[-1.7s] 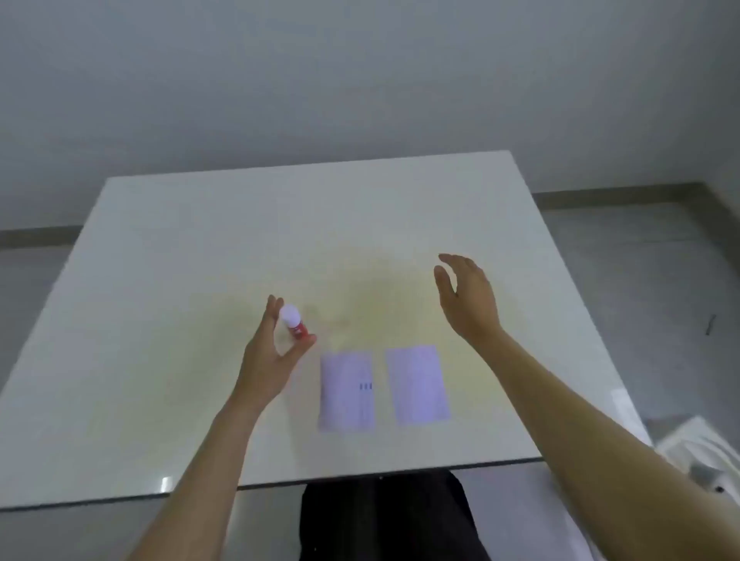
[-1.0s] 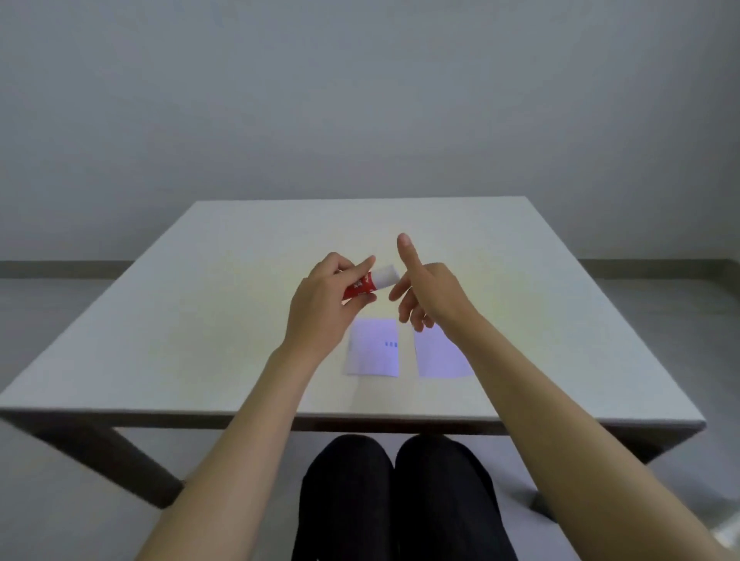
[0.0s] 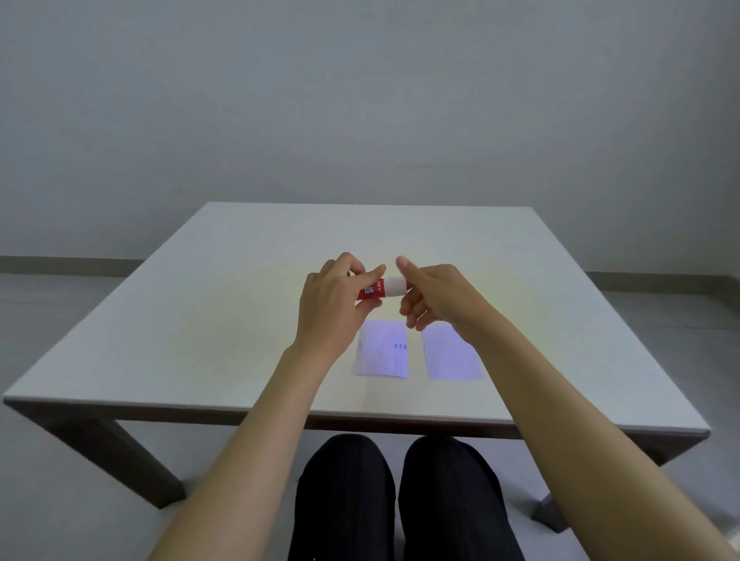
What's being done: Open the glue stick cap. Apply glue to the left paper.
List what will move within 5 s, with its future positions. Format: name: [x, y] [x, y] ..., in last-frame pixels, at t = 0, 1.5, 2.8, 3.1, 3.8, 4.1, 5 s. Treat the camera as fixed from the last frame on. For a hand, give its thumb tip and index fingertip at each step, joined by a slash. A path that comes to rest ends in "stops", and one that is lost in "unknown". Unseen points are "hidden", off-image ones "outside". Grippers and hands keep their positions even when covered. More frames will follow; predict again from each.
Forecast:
red glue stick: [370, 289] [373, 262] [387, 273] [391, 277] [390, 273] [391, 277] [388, 310]
white glue stick cap: [395, 286] [464, 293] stops
left hand: [375, 296]/[381, 262] [373, 254]/[372, 259] [389, 268]/[388, 269] [392, 271]/[390, 271] [393, 268]/[392, 272] [397, 273]/[396, 277] [370, 361]/[371, 314]
right hand: [393, 267]/[395, 293] [392, 279]/[386, 269] [409, 276]/[400, 283] [418, 267]/[407, 308] [416, 272]/[408, 292] [414, 271]/[401, 282] [383, 312]/[385, 316]

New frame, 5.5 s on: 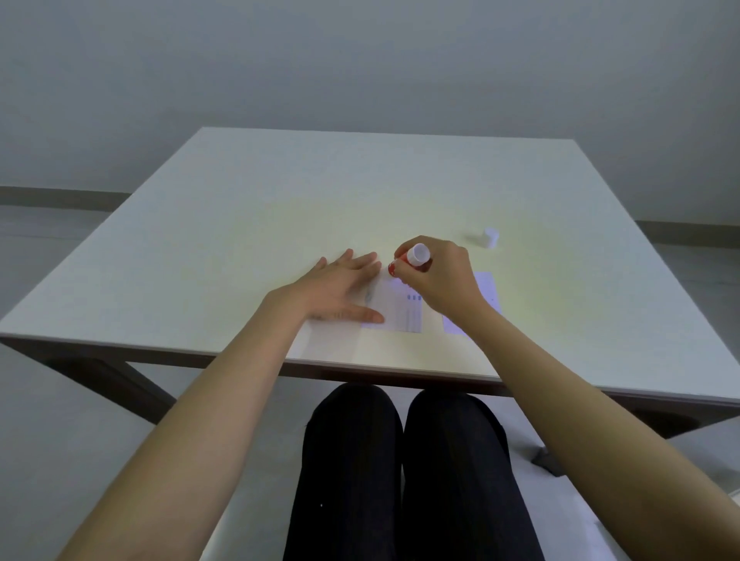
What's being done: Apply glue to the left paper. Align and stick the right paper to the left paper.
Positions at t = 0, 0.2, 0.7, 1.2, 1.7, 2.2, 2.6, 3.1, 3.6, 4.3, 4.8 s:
red glue stick: [407, 261] [401, 278] [431, 270] [445, 284] [425, 283] [400, 288] [418, 285] [470, 247] [401, 229] [344, 218] [341, 221]
paper slip with printed text: [394, 304] [394, 304] [394, 304] [394, 304] [394, 304] [394, 304] [394, 304] [394, 304] [394, 304] [394, 297] [409, 297]
left hand: [382, 317]/[380, 258] [383, 319]/[380, 256] [382, 317]/[377, 257] [383, 320]/[378, 258] [384, 320]/[377, 257] [386, 321]/[376, 256] [385, 321]/[377, 256] [385, 292]/[379, 254] [404, 217]/[406, 237] [344, 210]/[346, 235] [343, 217]/[346, 234]
right hand: [403, 264]/[401, 266] [395, 285]/[394, 287] [426, 272]/[423, 274] [440, 287]/[436, 288] [423, 282]/[419, 289] [395, 289]/[391, 293] [409, 286]/[411, 289] [482, 251]/[475, 255] [425, 257]/[430, 254] [355, 388]/[378, 364] [408, 325]/[411, 327]

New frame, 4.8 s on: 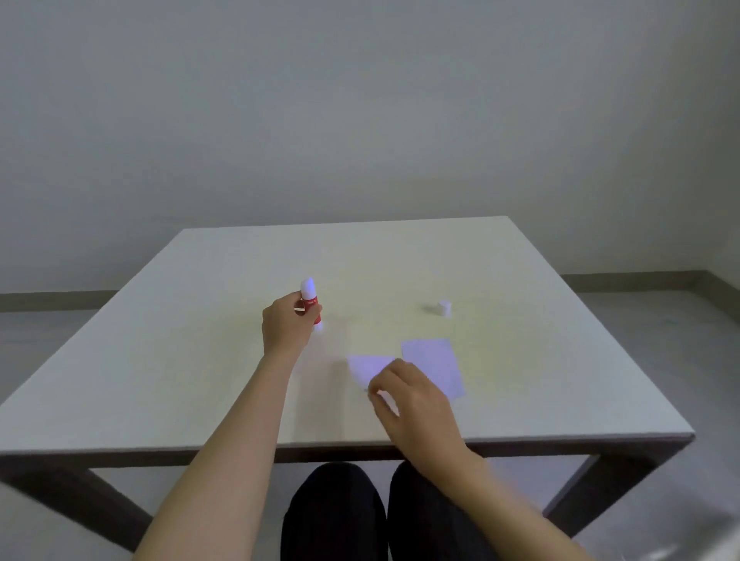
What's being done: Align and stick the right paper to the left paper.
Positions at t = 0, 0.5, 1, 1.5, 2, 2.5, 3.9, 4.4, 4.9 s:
paper slip with printed text: [370, 372] [411, 336] [427, 355] [431, 364] [433, 370] [404, 368] [384, 367] stops
left hand: [312, 303]/[316, 317] [385, 347]/[378, 345] [411, 365]/[398, 356] [415, 372]/[393, 358] [416, 376]/[398, 355] [392, 378]/[389, 344] [380, 388]/[373, 340] stops
right hand: [375, 398]/[377, 400] [430, 362]/[438, 360] [457, 366]/[463, 377] [464, 378]/[466, 385] [462, 381]/[459, 366] [421, 376]/[417, 367] [380, 370]/[386, 338] [384, 364]/[402, 330] [386, 363]/[400, 331]

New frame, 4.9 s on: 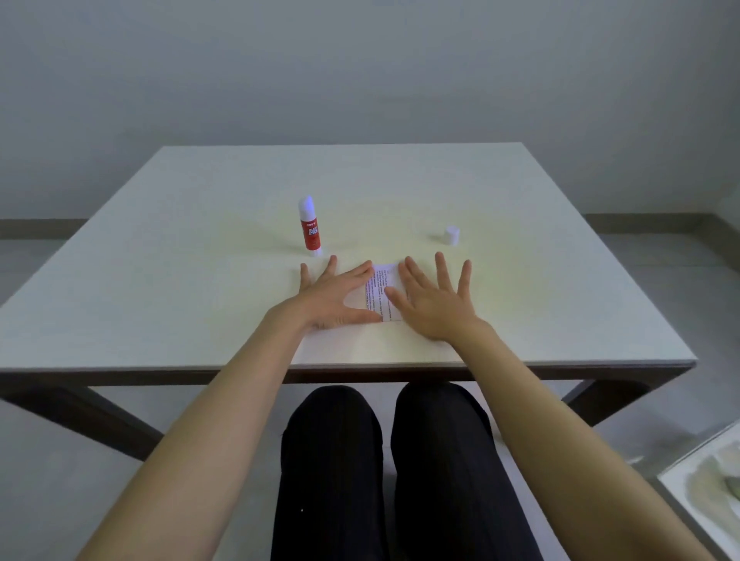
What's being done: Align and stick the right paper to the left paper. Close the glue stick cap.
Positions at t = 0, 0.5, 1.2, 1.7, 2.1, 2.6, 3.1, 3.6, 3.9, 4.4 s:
red glue stick: [310, 228] [310, 228] [310, 228] [311, 226] [355, 218] [370, 225] [370, 227] [367, 232] [369, 232] [350, 238]
left hand: [383, 315]/[374, 264] [381, 316]/[373, 262] [377, 299]/[369, 255] [317, 225]/[318, 240] [353, 214]/[359, 212] [371, 215]/[372, 219] [370, 217]/[369, 222] [368, 221]/[369, 226] [368, 220]/[368, 227] [361, 232]/[359, 228]
right hand: [389, 289]/[403, 258] [360, 315]/[369, 274] [379, 341]/[385, 295] [382, 302]/[380, 288] [409, 217]/[366, 261] [384, 243]/[400, 245] [391, 258]/[397, 241] [388, 262]/[397, 249] [403, 234]/[377, 265] [379, 248]/[394, 226]

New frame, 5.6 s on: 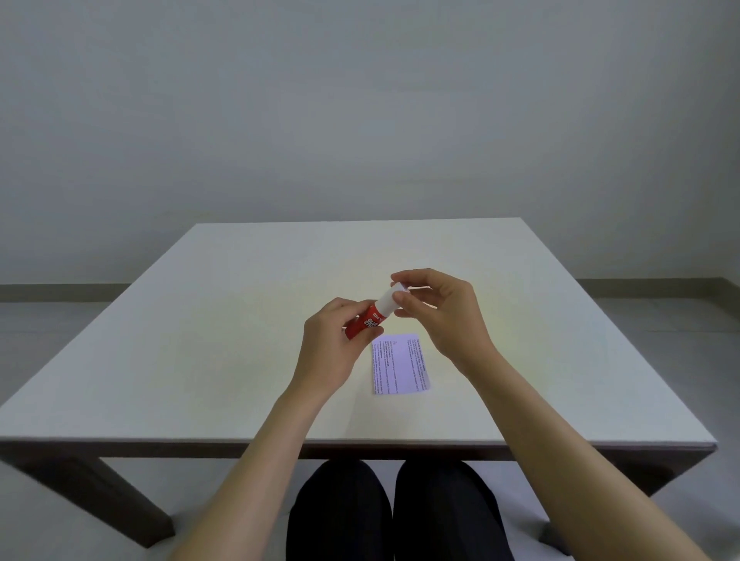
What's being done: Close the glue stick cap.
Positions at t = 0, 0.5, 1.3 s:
white glue stick cap: [393, 296] [390, 317] [398, 316]
left hand: [379, 328]/[379, 300] [377, 334]/[379, 313] [386, 333]/[387, 319]
right hand: [396, 294]/[392, 278] [388, 302]/[416, 328] [391, 308]/[397, 309]

